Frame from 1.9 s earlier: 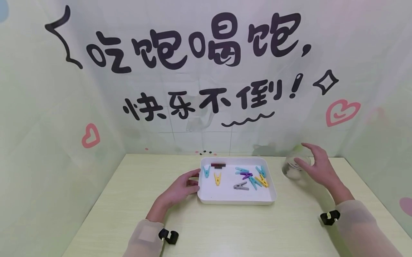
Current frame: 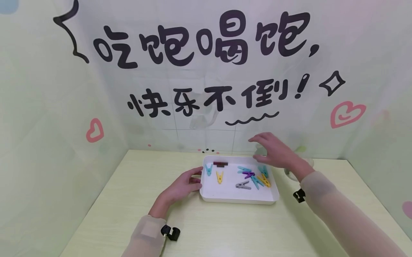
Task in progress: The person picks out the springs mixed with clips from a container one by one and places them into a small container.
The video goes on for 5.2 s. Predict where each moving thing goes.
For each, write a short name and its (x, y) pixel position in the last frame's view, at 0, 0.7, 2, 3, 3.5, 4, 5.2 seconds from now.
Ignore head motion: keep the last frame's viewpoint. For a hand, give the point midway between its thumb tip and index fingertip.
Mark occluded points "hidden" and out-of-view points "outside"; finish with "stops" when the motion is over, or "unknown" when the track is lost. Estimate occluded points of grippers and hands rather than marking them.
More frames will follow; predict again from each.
dark olive-brown spring: (220, 166) (220, 166) (221, 165) (229, 160) (236, 159) (247, 156) (288, 154)
right hand: (246, 149) (229, 155) (212, 166) (223, 163) (230, 161) (240, 158) (282, 155)

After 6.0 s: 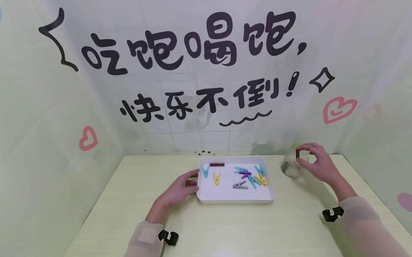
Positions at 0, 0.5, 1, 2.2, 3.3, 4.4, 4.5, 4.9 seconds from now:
brown spring: (221, 165) (221, 165) (221, 165) (221, 165) (221, 164) (229, 164) (231, 162) (234, 160)
right hand: (290, 155) (295, 151) (278, 148) (222, 159) (215, 167) (224, 166) (225, 165) (228, 162)

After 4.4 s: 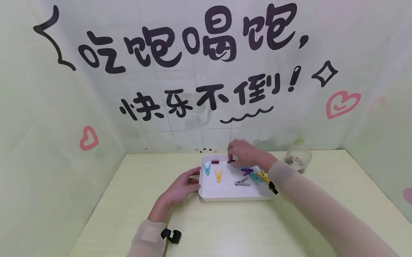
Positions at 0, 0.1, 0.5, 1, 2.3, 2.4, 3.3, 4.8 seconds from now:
brown spring: (230, 161) (232, 160) (235, 157) (244, 153) (278, 148) (281, 148) (301, 151) hidden
right hand: (225, 164) (226, 162) (229, 160) (238, 157) (273, 152) (276, 153) (294, 157) (257, 144)

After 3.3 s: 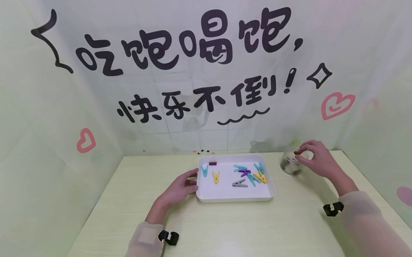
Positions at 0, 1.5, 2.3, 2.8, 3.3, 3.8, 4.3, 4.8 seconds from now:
dark red spring: (213, 163) (213, 163) (213, 163) (213, 163) (216, 161) (219, 159) (229, 155) (240, 152)
right hand: (290, 157) (254, 145) (221, 156) (208, 162) (205, 165) (213, 162) (223, 158) (234, 155)

